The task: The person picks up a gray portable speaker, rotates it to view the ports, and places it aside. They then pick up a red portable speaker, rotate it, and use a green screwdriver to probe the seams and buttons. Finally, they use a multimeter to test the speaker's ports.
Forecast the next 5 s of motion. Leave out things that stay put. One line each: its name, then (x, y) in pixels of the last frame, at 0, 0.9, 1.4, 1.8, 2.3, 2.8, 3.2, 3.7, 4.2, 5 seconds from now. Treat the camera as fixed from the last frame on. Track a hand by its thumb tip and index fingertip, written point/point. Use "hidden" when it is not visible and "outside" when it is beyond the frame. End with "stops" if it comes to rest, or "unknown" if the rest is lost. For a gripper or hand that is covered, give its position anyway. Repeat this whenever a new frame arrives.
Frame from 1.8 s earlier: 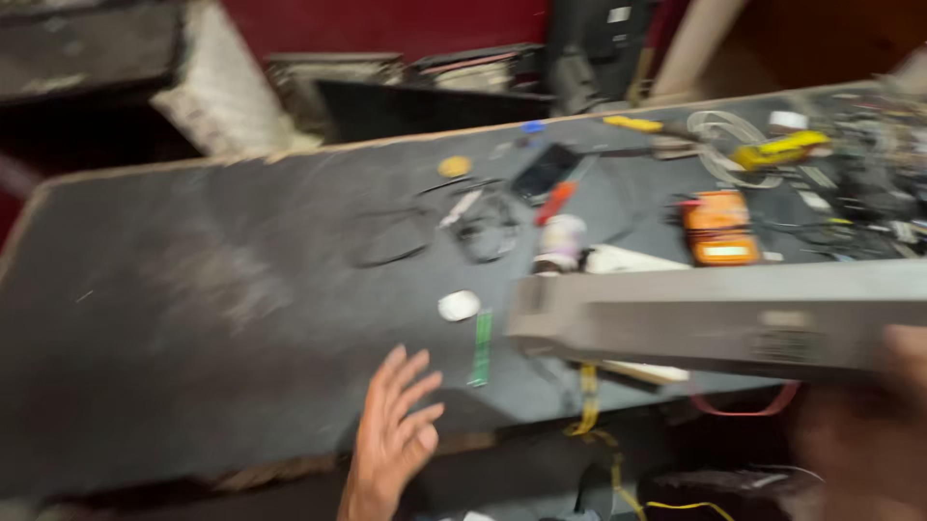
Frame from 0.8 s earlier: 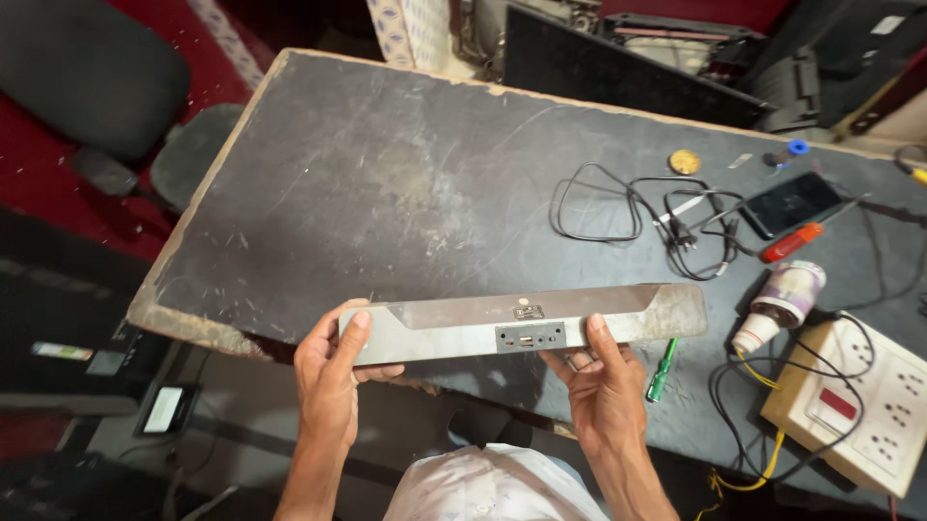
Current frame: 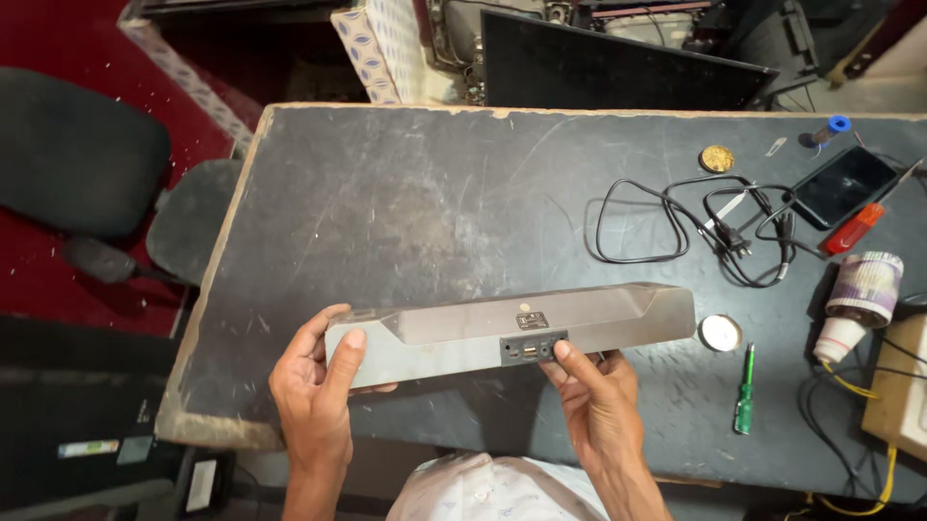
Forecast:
gray portable speaker: (514, 334) (510, 304) (513, 321) (536, 327) (546, 309) (526, 324) (518, 320) stops
left hand: (355, 335)/(349, 308) (339, 289)/(358, 281) (343, 308)/(375, 307) (382, 352)/(379, 292) (382, 314)/(392, 308) (360, 295)/(383, 318) (359, 323)/(372, 306) (368, 373)/(344, 296) (368, 368)/(341, 300) (367, 367)/(337, 301)
right hand: (565, 345)/(575, 322) (602, 319)/(592, 290) (603, 317)/(604, 306) (628, 341)/(616, 301) (625, 333)/(629, 300) (603, 319)/(608, 306) (594, 324)/(596, 312) (615, 328)/(606, 275) stops

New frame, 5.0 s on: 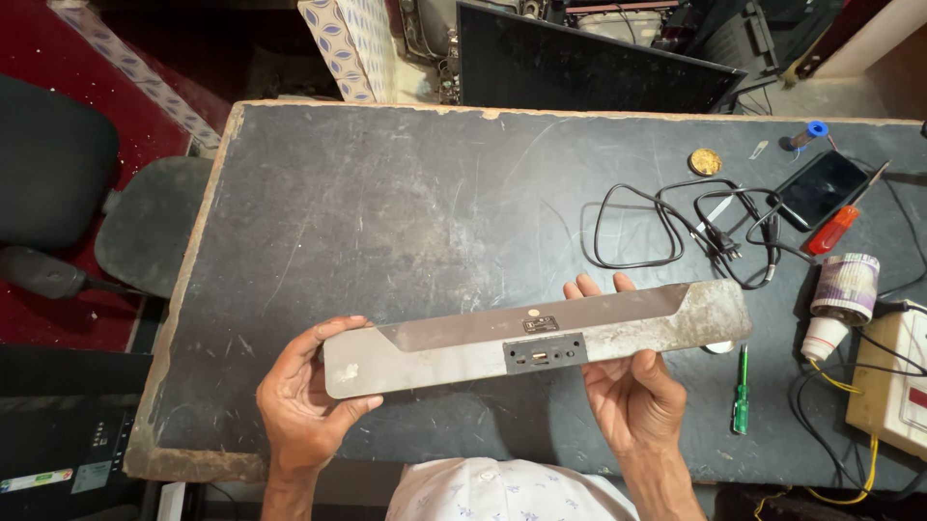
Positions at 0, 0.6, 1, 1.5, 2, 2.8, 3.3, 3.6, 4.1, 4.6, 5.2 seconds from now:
gray portable speaker: (539, 340) (538, 340) (538, 343) (538, 344) (541, 342) (547, 337) (548, 338) (548, 334) (541, 354) (547, 360) (562, 363)
left hand: (380, 391)/(344, 322) (380, 391)/(343, 323) (379, 392)/(341, 328) (381, 393)/(343, 331) (388, 391)/(356, 320) (504, 373)/(509, 334) (506, 381)/(509, 338) (505, 378)/(508, 325) (517, 391)/(500, 330) (513, 368)/(498, 336) (554, 383)/(522, 342)
right hand: (650, 349)/(620, 280) (650, 350)/(616, 280) (649, 350)/(610, 284) (649, 353)/(611, 286) (644, 351)/(615, 287) (606, 355)/(616, 303) (600, 362)/(619, 298) (603, 350)/(615, 309) (628, 327)/(601, 331) (626, 338)/(608, 337) (644, 361)/(620, 335)

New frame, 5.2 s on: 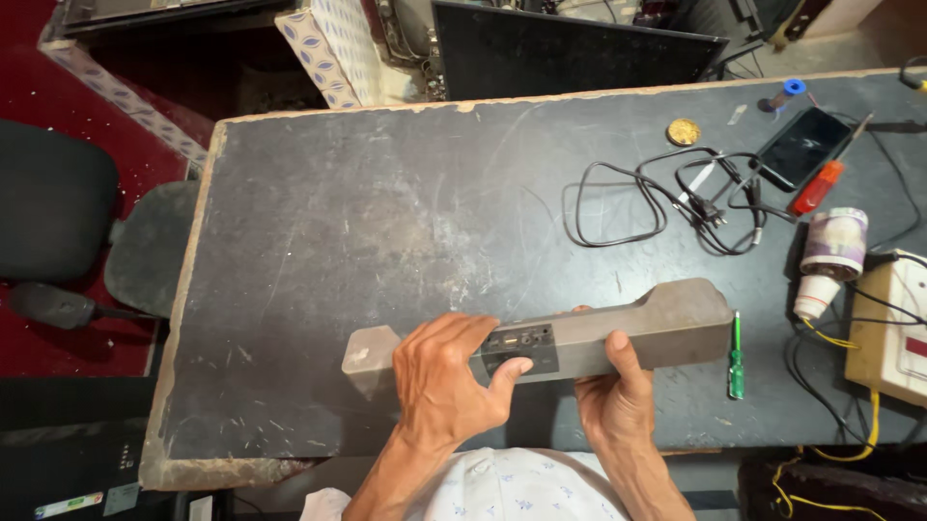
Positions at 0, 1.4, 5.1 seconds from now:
gray portable speaker: (536, 344) (851, 515) outside
left hand: (524, 364)/(492, 326) outside/(776, 497) outside
right hand: (616, 336)/(597, 314) outside/(896, 483) unknown

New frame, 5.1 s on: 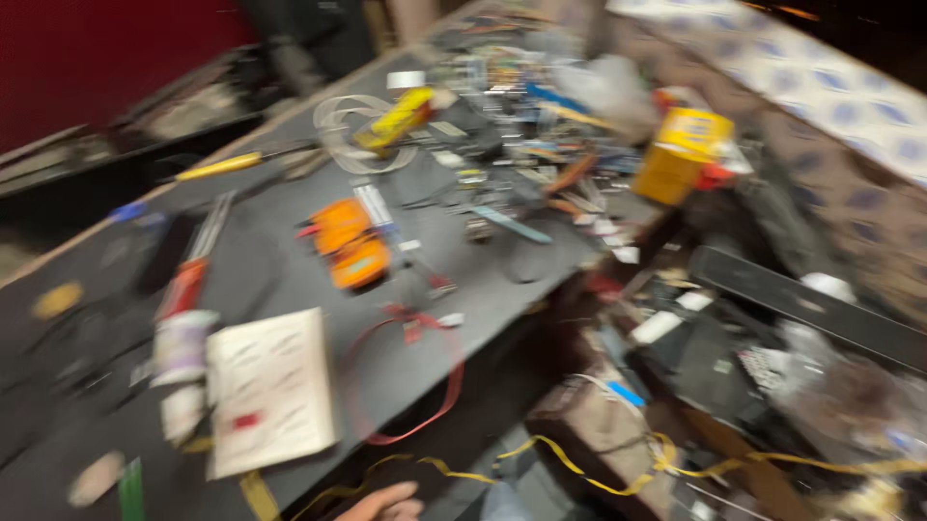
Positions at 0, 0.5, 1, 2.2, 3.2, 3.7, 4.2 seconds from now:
left hand: (419, 504)/(419, 471) outside outside outside outside outside outside

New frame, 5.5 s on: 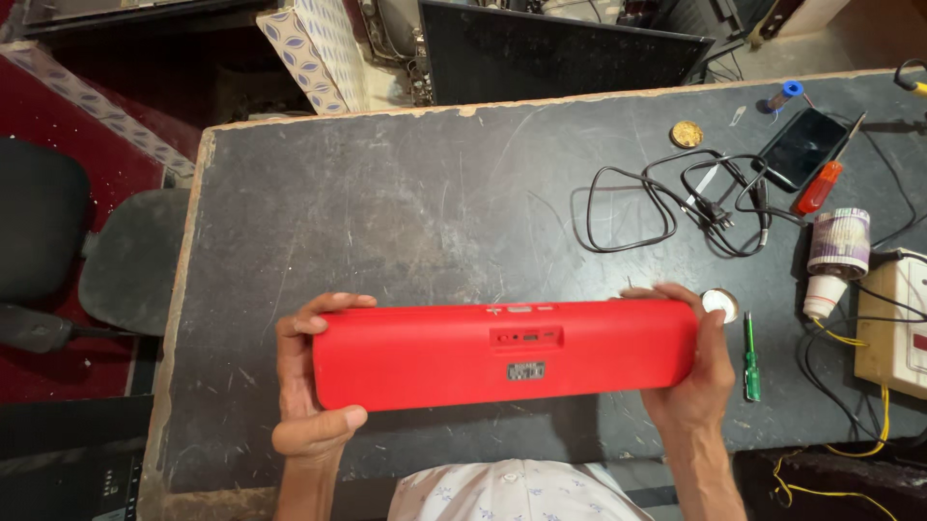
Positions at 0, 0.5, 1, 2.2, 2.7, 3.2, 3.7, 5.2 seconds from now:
red portable speaker: (507, 353) (525, 353) (558, 353) (533, 323) (527, 323) (526, 321) (529, 320) (580, 345)
green screwdriver: (750, 359) (750, 359) hidden (754, 360) (741, 345) (686, 310) (641, 309) (724, 330)
left hand: (353, 409)/(323, 314) (368, 403)/(357, 336) (416, 380)/(383, 266) (481, 364)/(467, 295) (556, 360)/(563, 299) (506, 362)/(487, 287) (501, 359)/(494, 286) (534, 409)/(463, 337)
right hand: (729, 317)/(664, 292) (749, 326)/(675, 294) (736, 358)/(692, 338) (754, 379)/(772, 381) (755, 348)/(752, 341) (662, 311)/(694, 301) (620, 309)/(648, 301) (708, 324)/(737, 321)

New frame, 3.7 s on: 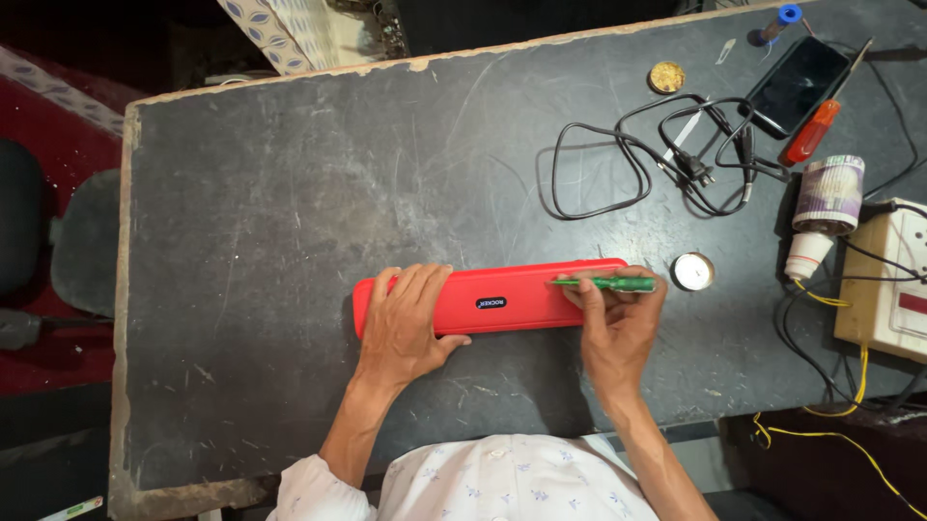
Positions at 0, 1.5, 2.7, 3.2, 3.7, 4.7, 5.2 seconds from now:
red portable speaker: (490, 300) (537, 330) (529, 339) (510, 327) (510, 332) (500, 350) (501, 350)
green screwdriver: (605, 284) (697, 299) (729, 319) (693, 316) (702, 310) (708, 350) (695, 345)
left hand: (463, 342)/(447, 267) (488, 405)/(376, 360) (436, 398)/(445, 389) (414, 374)/(410, 353) (419, 388)/(414, 381) (587, 374)/(611, 311) (583, 375)/(603, 319)
right hand: (585, 282)/(616, 271) (681, 291)/(713, 285) (715, 306)/(742, 309) (672, 304)/(708, 301) (678, 301)/(718, 300) (683, 342)/(720, 342) (665, 340)/(702, 338)

